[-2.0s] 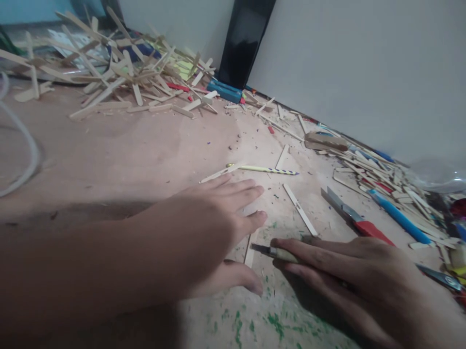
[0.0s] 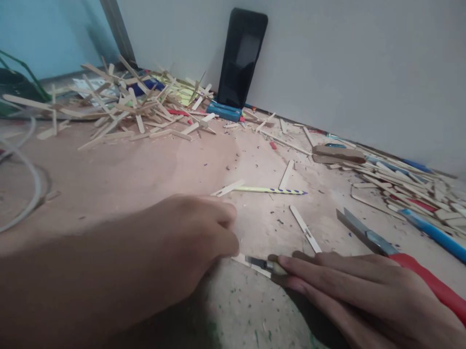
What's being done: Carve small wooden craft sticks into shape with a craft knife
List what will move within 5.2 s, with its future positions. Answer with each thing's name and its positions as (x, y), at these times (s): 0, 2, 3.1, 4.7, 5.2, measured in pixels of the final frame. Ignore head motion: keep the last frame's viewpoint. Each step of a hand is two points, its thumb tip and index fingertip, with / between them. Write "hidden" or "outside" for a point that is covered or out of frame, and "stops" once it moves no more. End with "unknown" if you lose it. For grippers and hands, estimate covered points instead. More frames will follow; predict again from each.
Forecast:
craft knife with olive-green handle: (277, 268) (291, 253) (305, 232) hidden hidden
flat wooden craft stick: (248, 264) (258, 300) (278, 313) hidden (249, 279)
left hand: (210, 239)/(212, 274) (211, 262)/(208, 290) (242, 319)/(282, 321) (234, 273)/(242, 304) (241, 278)/(278, 255)
right hand: (294, 275)/(265, 274) (277, 268)/(269, 235) (321, 234)/(301, 243) unknown

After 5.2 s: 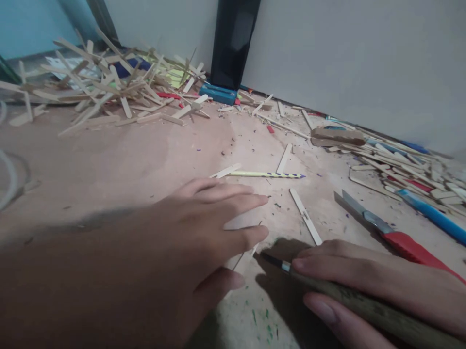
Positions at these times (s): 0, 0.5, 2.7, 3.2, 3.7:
craft knife with olive-green handle: hidden (360, 314) hidden (362, 316) (390, 336)
flat wooden craft stick: (245, 263) (255, 285) (252, 282) (253, 286) (249, 281)
left hand: (237, 262)/(274, 239) (268, 318)/(267, 261) (264, 320)/(261, 261) (265, 319)/(257, 265) (259, 318)/(253, 262)

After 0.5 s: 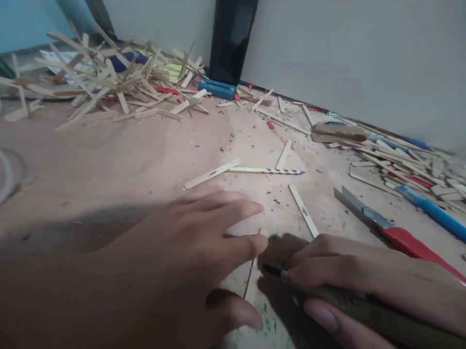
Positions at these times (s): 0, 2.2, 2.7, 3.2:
craft knife with olive-green handle: (357, 306) hidden (359, 308) (387, 327)
left hand: (266, 311)/(265, 256) (261, 312)/(259, 255) (263, 311)/(256, 259) (256, 311)/(251, 256)

